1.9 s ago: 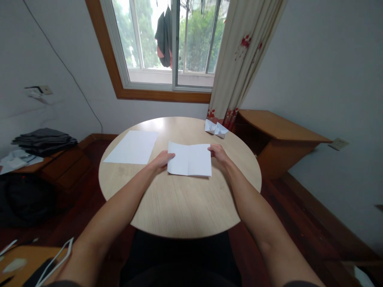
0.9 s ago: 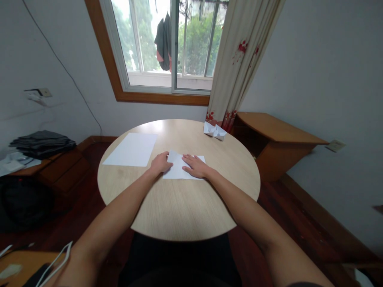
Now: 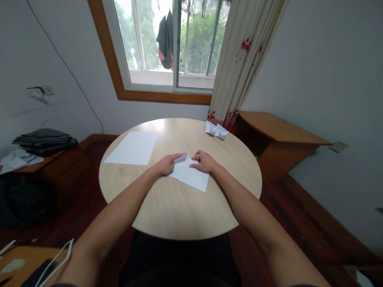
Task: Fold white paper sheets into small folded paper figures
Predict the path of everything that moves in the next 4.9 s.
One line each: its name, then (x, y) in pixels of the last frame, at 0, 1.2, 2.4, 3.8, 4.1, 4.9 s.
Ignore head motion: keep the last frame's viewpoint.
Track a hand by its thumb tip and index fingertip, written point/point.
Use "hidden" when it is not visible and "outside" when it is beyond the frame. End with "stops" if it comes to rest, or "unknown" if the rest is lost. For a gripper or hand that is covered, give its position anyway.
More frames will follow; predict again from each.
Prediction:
left hand: (173, 164)/(185, 154) (180, 169)/(186, 166) (183, 170)/(185, 168) stops
right hand: (190, 167)/(191, 160) (193, 164)/(188, 160) (192, 164)/(189, 164) (197, 167)/(199, 161) (197, 160)/(193, 152) (195, 168)/(191, 168)

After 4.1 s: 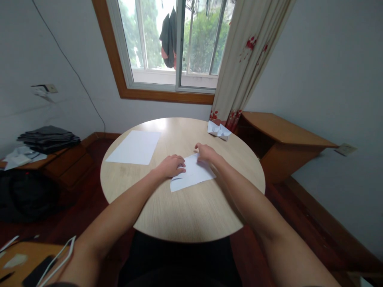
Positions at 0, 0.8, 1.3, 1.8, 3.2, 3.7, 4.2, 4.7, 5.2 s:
right hand: (199, 161)/(195, 152) (197, 169)/(193, 169) (193, 170)/(193, 171) (193, 171)/(189, 166) (193, 172)/(189, 169) (194, 172)/(189, 168) (194, 173)/(189, 167) (194, 172)/(191, 168) (197, 170)/(195, 169)

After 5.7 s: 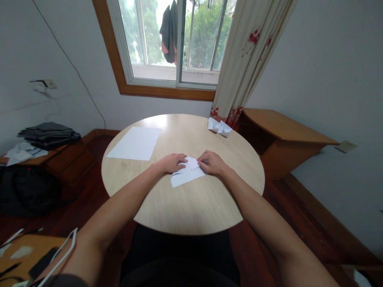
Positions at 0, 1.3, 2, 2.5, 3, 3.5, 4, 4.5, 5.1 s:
left hand: (184, 166)/(187, 162) (184, 166)/(187, 162) (184, 166)/(187, 162) (184, 166)/(187, 162) (186, 168)/(187, 159) (190, 161)/(185, 163) stops

